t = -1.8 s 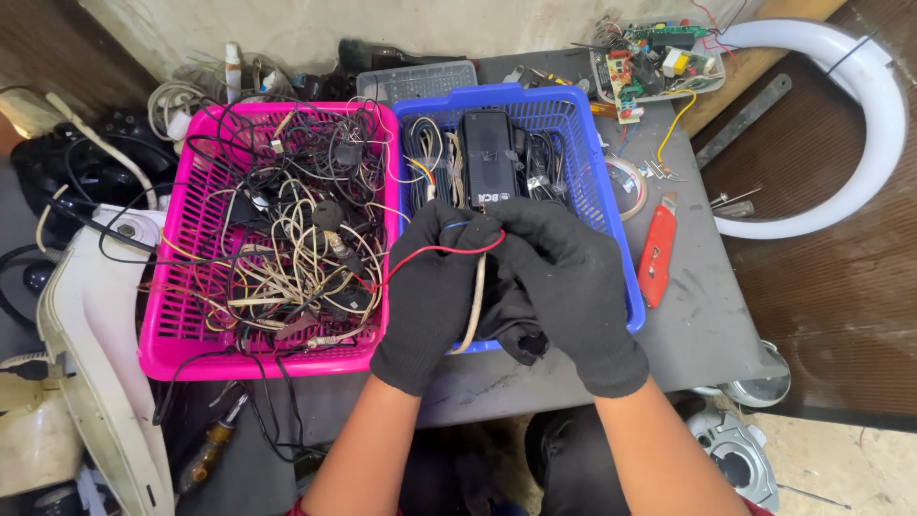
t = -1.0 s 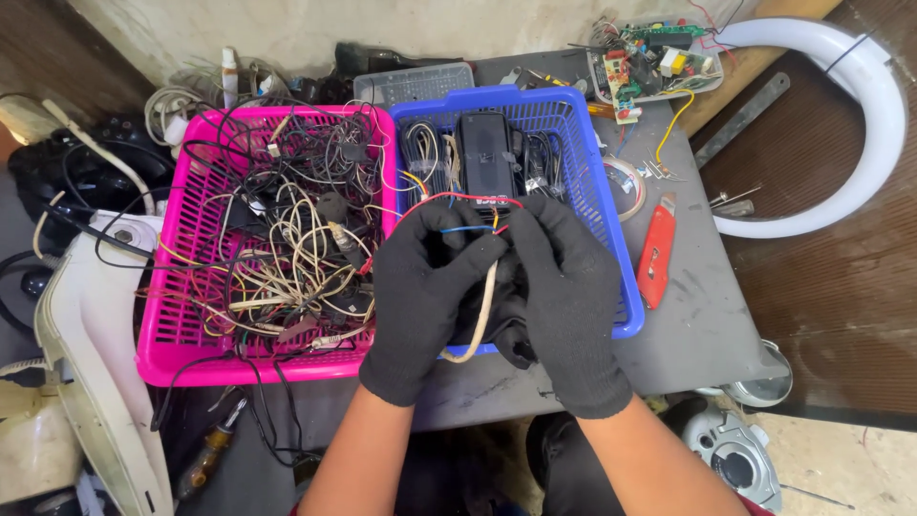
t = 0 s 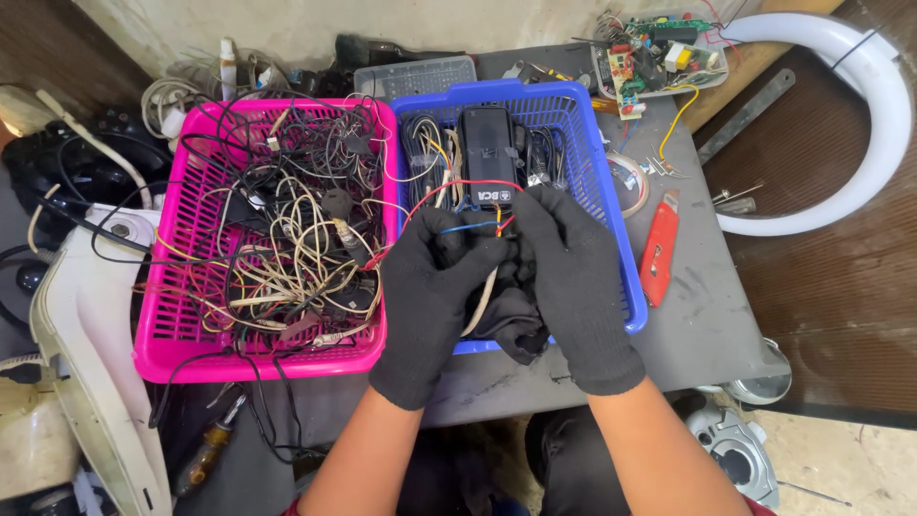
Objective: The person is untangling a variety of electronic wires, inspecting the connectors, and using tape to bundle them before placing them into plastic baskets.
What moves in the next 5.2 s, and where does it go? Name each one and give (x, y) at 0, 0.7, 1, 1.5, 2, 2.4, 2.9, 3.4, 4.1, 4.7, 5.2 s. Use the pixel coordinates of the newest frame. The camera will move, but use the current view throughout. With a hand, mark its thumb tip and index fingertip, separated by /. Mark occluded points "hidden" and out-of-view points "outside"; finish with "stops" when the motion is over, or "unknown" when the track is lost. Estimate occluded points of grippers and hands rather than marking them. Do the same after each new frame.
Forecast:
cream cable with red, blue and yellow wires: (486, 294) (490, 295) (491, 294) (488, 294) (479, 290) (481, 290) (478, 289) (488, 227) (490, 219) (507, 280) (501, 281)
left hand: (490, 242)/(458, 253) (500, 235)/(474, 234) (497, 235)/(474, 230) (501, 240)/(483, 219) (492, 235)/(467, 189) (496, 245)/(447, 170) (494, 239)/(439, 162) (497, 236)/(441, 165) (496, 241)/(456, 162) (474, 224)/(454, 189) (485, 210)/(490, 189)
right hand: (524, 200)/(515, 206) (524, 204)/(519, 194) (515, 203)/(510, 191) (514, 209)/(505, 196) (494, 233)/(477, 191) (502, 231)/(487, 209) (500, 225)/(486, 206) (507, 220)/(501, 203) (510, 210)/(509, 194) (543, 195)/(536, 188) (525, 196)/(517, 198)

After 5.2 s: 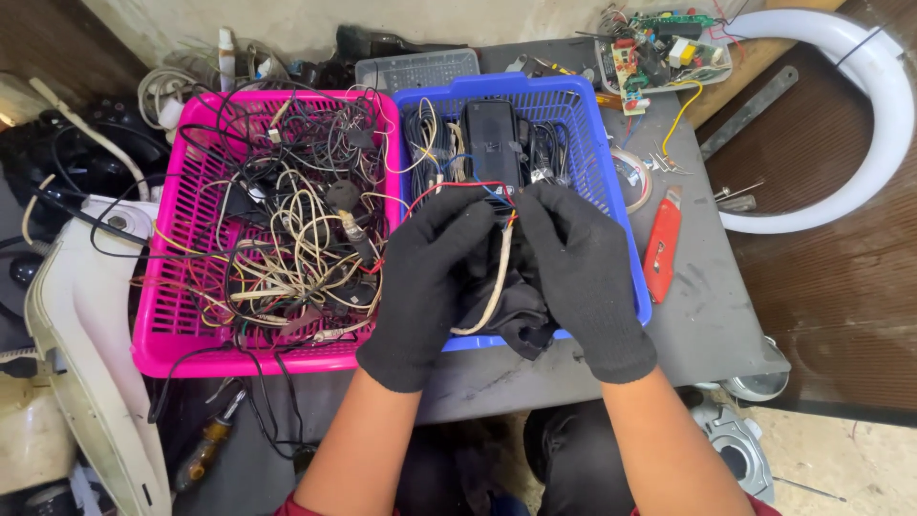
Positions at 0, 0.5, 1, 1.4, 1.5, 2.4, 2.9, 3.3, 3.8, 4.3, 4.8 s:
cream cable with red, blue and yellow wires: (500, 280) (499, 287) (499, 209) (512, 273) (512, 273) (500, 281) (502, 282) (499, 281) (502, 282) (494, 282) (490, 278)
left hand: (485, 208)/(489, 188) (465, 196)/(469, 210) (512, 219)/(502, 222) (513, 215)/(500, 186) (515, 213)/(501, 183) (501, 223)/(486, 190) (497, 234)/(487, 202) (500, 230)/(485, 197) (526, 237)/(521, 221) (507, 227)/(502, 218) (494, 219)/(500, 202)
right hand: (525, 195)/(516, 197) (521, 202)/(508, 205) (523, 201)/(515, 197) (537, 196)/(528, 189) (540, 195)/(531, 188) (522, 200)/(514, 204) (526, 206)/(516, 209) (519, 209)/(509, 207) (522, 201)/(512, 195) (529, 201)/(516, 196) (514, 213)/(514, 208)

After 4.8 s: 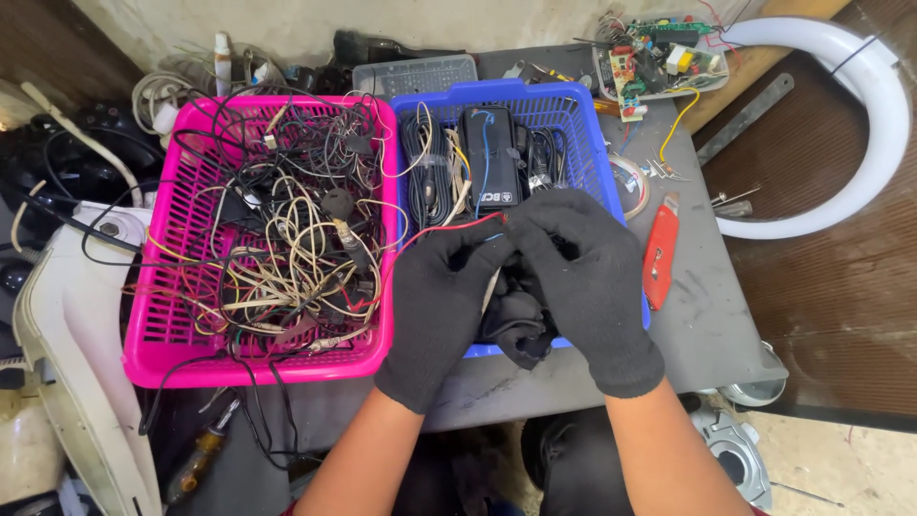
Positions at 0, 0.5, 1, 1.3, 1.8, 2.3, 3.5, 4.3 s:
cream cable with red, blue and yellow wires: (490, 285) (490, 291) (492, 293) (489, 293) (487, 296) (495, 293) (494, 293) (512, 243)
left hand: (494, 226)/(500, 209) (530, 229)/(513, 192) (511, 245)/(503, 213) (508, 237)/(492, 212) (495, 226)/(493, 209) (493, 225)/(487, 203) (525, 242)/(513, 204) (518, 242)/(501, 206)

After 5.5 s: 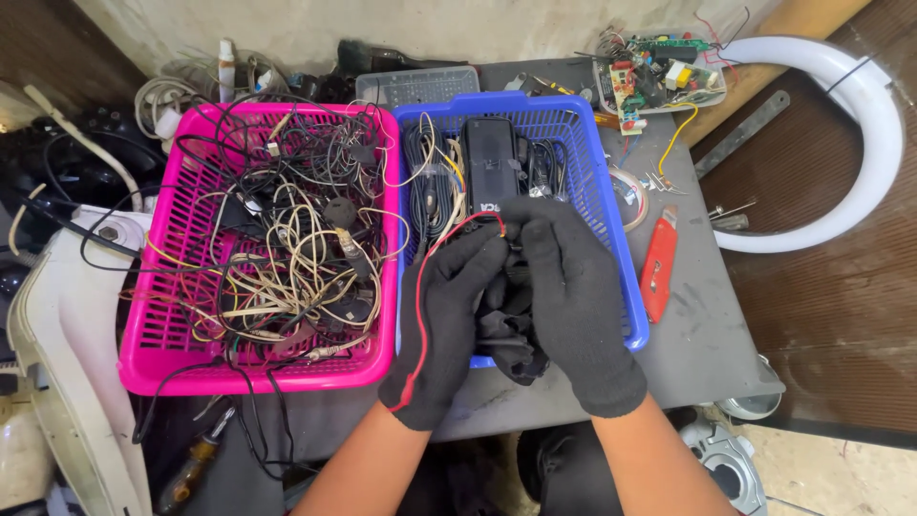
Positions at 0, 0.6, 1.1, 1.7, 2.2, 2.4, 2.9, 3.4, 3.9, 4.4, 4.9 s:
cream cable with red, blue and yellow wires: (502, 238) (511, 248) (510, 250) (506, 249) (505, 251) (504, 254) (477, 292) (481, 297) (479, 292) (484, 298) (479, 300)
left hand: (509, 242)/(522, 235) (506, 248)/(509, 228) (511, 247)/(511, 237) (516, 259)/(508, 231) (509, 255)/(501, 230) (510, 257)/(500, 235) (498, 243)/(494, 224) (500, 242)/(503, 220) (479, 230)/(483, 238) (482, 225)/(484, 241) (476, 231)/(476, 223)
right hand: (536, 215)/(505, 202) (526, 238)/(516, 223) (528, 244)/(517, 226) (524, 244)/(515, 231) (547, 228)/(540, 197) (551, 227)/(547, 194) (514, 240)/(499, 237) (505, 246)/(503, 223) (497, 260)/(534, 272) (495, 243)/(517, 256) (498, 260)/(522, 255)

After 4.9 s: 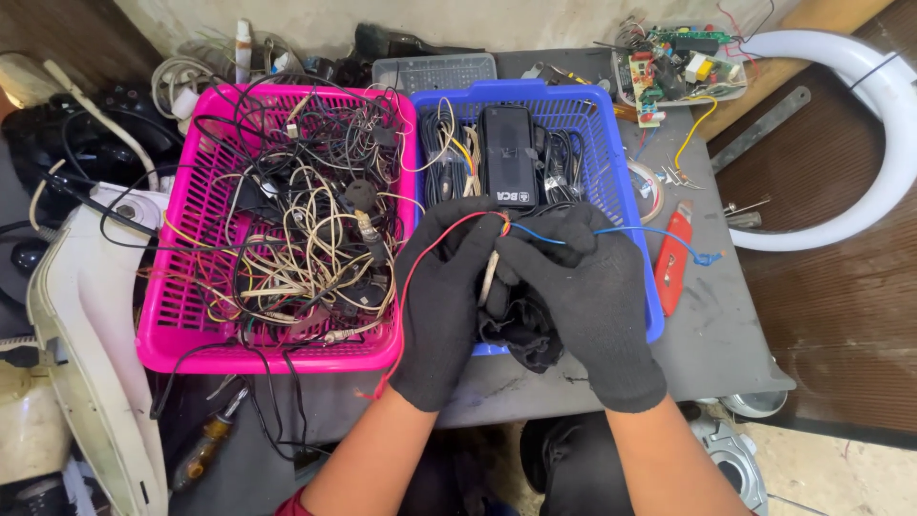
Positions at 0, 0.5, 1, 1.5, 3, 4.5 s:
cream cable with red, blue and yellow wires: (487, 282) (489, 290) (496, 288) (501, 284) (583, 223) (485, 180)
black cloth: (521, 328) (521, 328) (521, 328) (521, 328) (521, 328) (613, 222)
left hand: (487, 212)/(486, 205) (483, 212)/(491, 187) (465, 216)/(464, 196) (531, 232)/(523, 206) (561, 264)/(570, 213) (469, 202)/(482, 188)
right hand: (507, 243)/(530, 240) (511, 246)/(508, 219) (518, 224)/(538, 228) (548, 215)/(576, 221) (625, 173)/(589, 179) (635, 206)/(654, 174)

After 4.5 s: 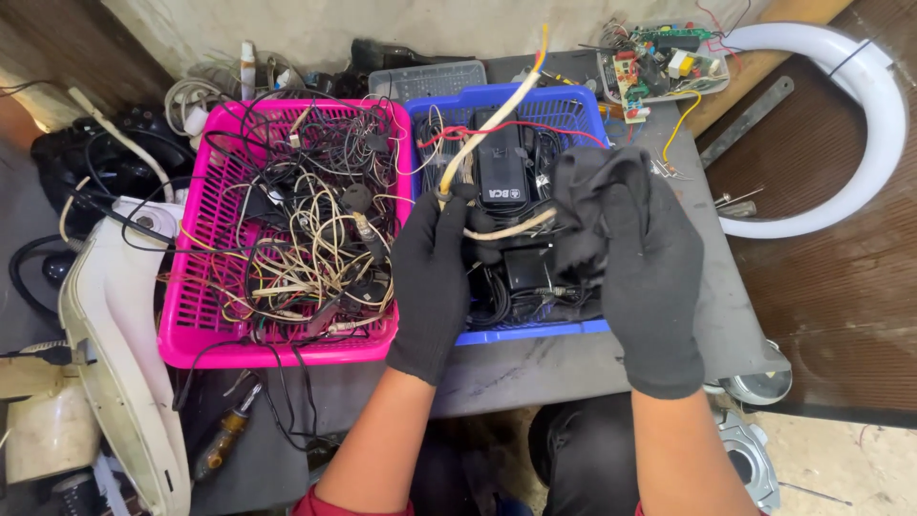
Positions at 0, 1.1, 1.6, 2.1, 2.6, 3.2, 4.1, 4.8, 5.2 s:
cream cable with red, blue and yellow wires: (470, 179) (499, 206) (474, 223) (516, 213) (507, 205) (501, 204) (477, 214) (467, 225) (459, 223)
black cloth: (590, 212) (595, 197) (566, 191) (558, 191) (538, 201) (540, 203) (589, 233) (615, 244) (612, 244)
left hand: (455, 201)/(467, 187) (487, 220)/(492, 200) (458, 226)/(409, 170) (506, 227)/(512, 197) (501, 221)/(502, 200) (489, 216)/(497, 201) (459, 213)/(460, 197) (438, 219)/(438, 193) (429, 223)/(425, 198)
right hand: (610, 196)/(627, 165) (619, 152)/(637, 118) (569, 161)/(584, 139) (544, 179)/(553, 167) (498, 207)/(517, 190) (562, 152)/(567, 154) (551, 292)/(566, 223) (656, 218)/(658, 192) (620, 238)/(624, 204)

